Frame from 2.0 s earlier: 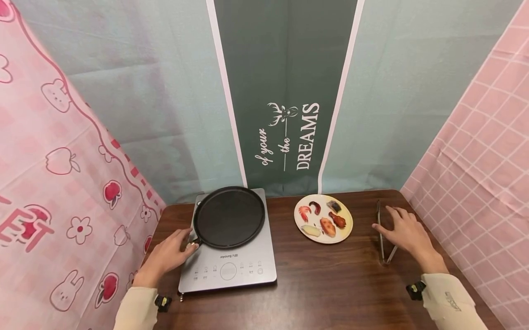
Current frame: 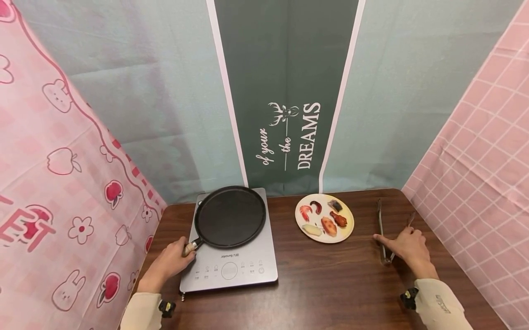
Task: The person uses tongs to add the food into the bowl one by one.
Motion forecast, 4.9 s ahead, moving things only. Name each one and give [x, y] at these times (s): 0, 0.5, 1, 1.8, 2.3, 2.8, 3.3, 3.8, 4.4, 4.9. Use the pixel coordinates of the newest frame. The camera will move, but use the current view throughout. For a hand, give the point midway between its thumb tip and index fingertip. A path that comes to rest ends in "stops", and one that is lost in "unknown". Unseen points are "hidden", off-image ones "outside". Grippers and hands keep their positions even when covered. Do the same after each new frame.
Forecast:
metal tongs: [392, 234] [393, 234] [394, 235] [393, 230] [393, 228] [391, 226] [388, 223] [384, 219] [382, 220] [379, 222]
right hand: [405, 235] [405, 238] [405, 242] [406, 230] [408, 234] [406, 230] [403, 228] [397, 226] [395, 226] [391, 227]

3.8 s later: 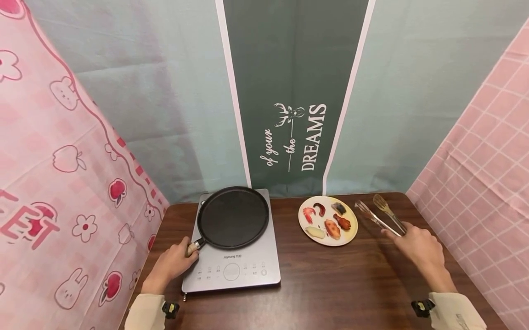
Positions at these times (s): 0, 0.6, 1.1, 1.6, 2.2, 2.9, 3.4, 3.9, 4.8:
metal tongs: [389, 223] [388, 223] [385, 226] [378, 229] [372, 232] [368, 234] stops
right hand: [402, 230] [400, 230] [396, 230] [391, 234] [387, 237] [383, 241] stops

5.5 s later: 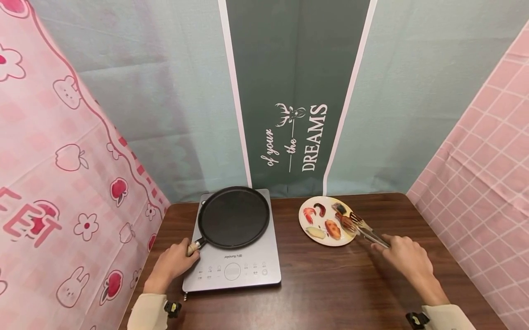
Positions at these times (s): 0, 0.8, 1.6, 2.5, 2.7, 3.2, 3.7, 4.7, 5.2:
metal tongs: [369, 234] [367, 227] [363, 221] [355, 215] [352, 214] [344, 210] [336, 208] [324, 202] [317, 200]
toy chicken drumstick: [346, 222] [345, 214] [340, 207] [330, 201] [328, 200] [320, 198] [311, 195] [298, 191] [292, 189]
right hand: [385, 242] [380, 236] [377, 231] [368, 224] [365, 223] [359, 220] [350, 216] [337, 214] [330, 209]

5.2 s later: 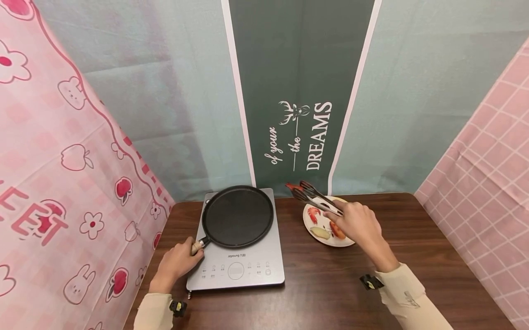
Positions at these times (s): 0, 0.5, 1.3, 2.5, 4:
metal tongs: [322, 201] [317, 197] [304, 197] [284, 203] [276, 211]
toy chicken drumstick: [296, 189] [291, 185] [278, 187] [259, 193] [255, 205]
right hand: [335, 210] [331, 208] [319, 212] [296, 211] [291, 221]

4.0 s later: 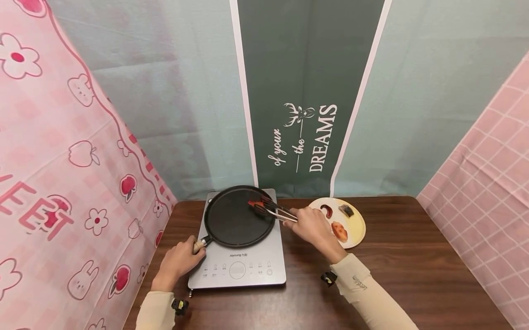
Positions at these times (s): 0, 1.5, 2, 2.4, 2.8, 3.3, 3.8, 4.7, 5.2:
metal tongs: [279, 212] [280, 216] [281, 215] [282, 214] [286, 212] [300, 207] [312, 206] [332, 206] [340, 209]
right hand: [294, 222] [294, 228] [295, 227] [296, 224] [301, 221] [312, 215] [325, 216] [349, 216] [355, 218]

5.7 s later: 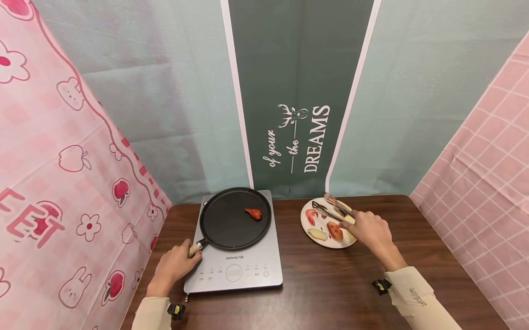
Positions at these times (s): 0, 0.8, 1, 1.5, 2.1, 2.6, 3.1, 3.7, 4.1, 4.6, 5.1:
dark red curved toy octopus tentacle: [324, 212] [324, 212] [324, 212] [324, 212] [322, 208] [320, 209] [320, 209] [320, 208] [320, 208] [320, 205] [318, 200]
right hand: [353, 222] [357, 229] [357, 229] [359, 232] [359, 231] [359, 232] [359, 231] [360, 231] [361, 231] [360, 227] [359, 223]

